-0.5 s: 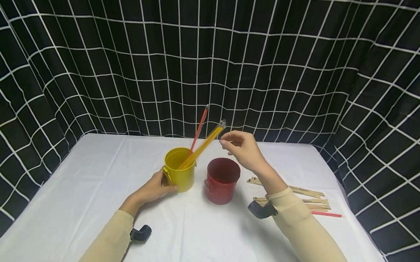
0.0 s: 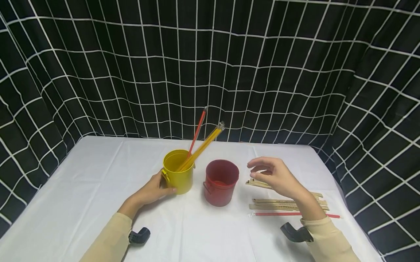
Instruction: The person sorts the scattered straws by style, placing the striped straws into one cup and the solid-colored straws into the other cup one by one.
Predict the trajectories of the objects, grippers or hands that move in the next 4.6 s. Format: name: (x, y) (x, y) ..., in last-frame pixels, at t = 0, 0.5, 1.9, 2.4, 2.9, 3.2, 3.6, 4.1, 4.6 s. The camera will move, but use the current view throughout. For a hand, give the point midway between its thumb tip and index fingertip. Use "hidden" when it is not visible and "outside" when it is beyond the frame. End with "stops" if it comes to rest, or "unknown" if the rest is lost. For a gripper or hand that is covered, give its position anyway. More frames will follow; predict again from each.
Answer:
red straw in clear wrapper: (295, 214) (295, 214) (290, 207) (288, 195) (289, 172) (276, 152) (249, 144) (240, 139) (224, 140)
right hand: (255, 168) (268, 194) (277, 200) (279, 178) (291, 160) (281, 144) (261, 138) (256, 132) (241, 131)

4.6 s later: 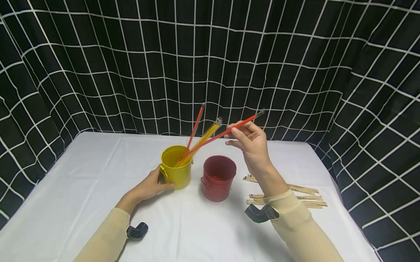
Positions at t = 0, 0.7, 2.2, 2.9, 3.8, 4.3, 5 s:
red straw in clear wrapper: (221, 135) (207, 139) (197, 141) (200, 142) stops
left hand: (186, 169) (186, 168) (186, 169) (186, 169) (177, 164) (167, 157) (208, 164)
right hand: (239, 128) (222, 133) (211, 136) (216, 135) (249, 146) (268, 152) (270, 159)

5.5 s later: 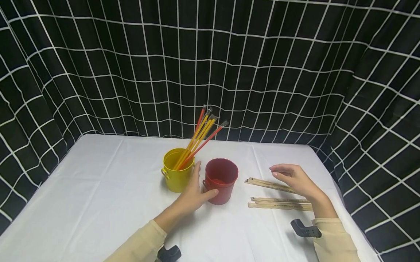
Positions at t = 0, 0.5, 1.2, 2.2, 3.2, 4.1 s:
brown paper-wrapped straw: (283, 186) (283, 186) (283, 186) (281, 187) (281, 183) (279, 173)
left hand: (218, 170) (224, 175) stops
right hand: (275, 167) (274, 172) (279, 180) (279, 182) (279, 177) (280, 168)

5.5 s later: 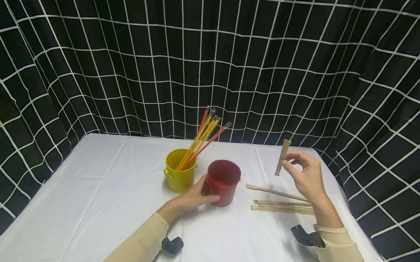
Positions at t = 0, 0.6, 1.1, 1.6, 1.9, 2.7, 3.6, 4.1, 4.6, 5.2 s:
brown paper-wrapped straw: (283, 157) (302, 149) (284, 154) (255, 165) (248, 169) (244, 169) stops
brown paper-wrapped straw: (284, 194) (284, 194) (284, 194) (284, 194) (284, 194) (285, 194) (284, 193) (283, 182) (283, 166) (305, 151)
right hand: (285, 157) (298, 148) (285, 152) (261, 162) (256, 166) (277, 182) (279, 187) (282, 177) (285, 164) (300, 150)

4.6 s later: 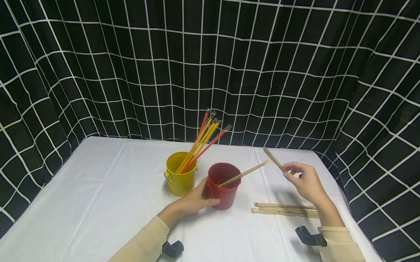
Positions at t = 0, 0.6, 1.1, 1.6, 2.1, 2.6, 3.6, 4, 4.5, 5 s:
brown paper-wrapped straw: (283, 169) (304, 153) (309, 152) (293, 161) (265, 168) (257, 171) (246, 174) stops
right hand: (286, 166) (300, 153) (303, 152) (286, 159) (266, 164) (259, 169) (258, 169) (265, 167) (283, 178) (285, 196)

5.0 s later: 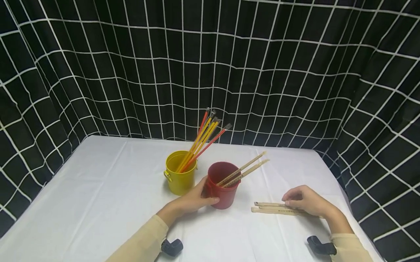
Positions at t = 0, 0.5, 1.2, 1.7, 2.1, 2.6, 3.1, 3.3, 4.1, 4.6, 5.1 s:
brown paper-wrapped straw: (291, 205) (287, 206) (295, 173) (309, 167) (312, 167) (317, 170) (320, 173) (318, 173) (280, 177) (267, 178) (249, 183)
right hand: (285, 195) (285, 199) (296, 169) (303, 162) (305, 162) (304, 163) (302, 165) (300, 164) (273, 170) (268, 172) (269, 170)

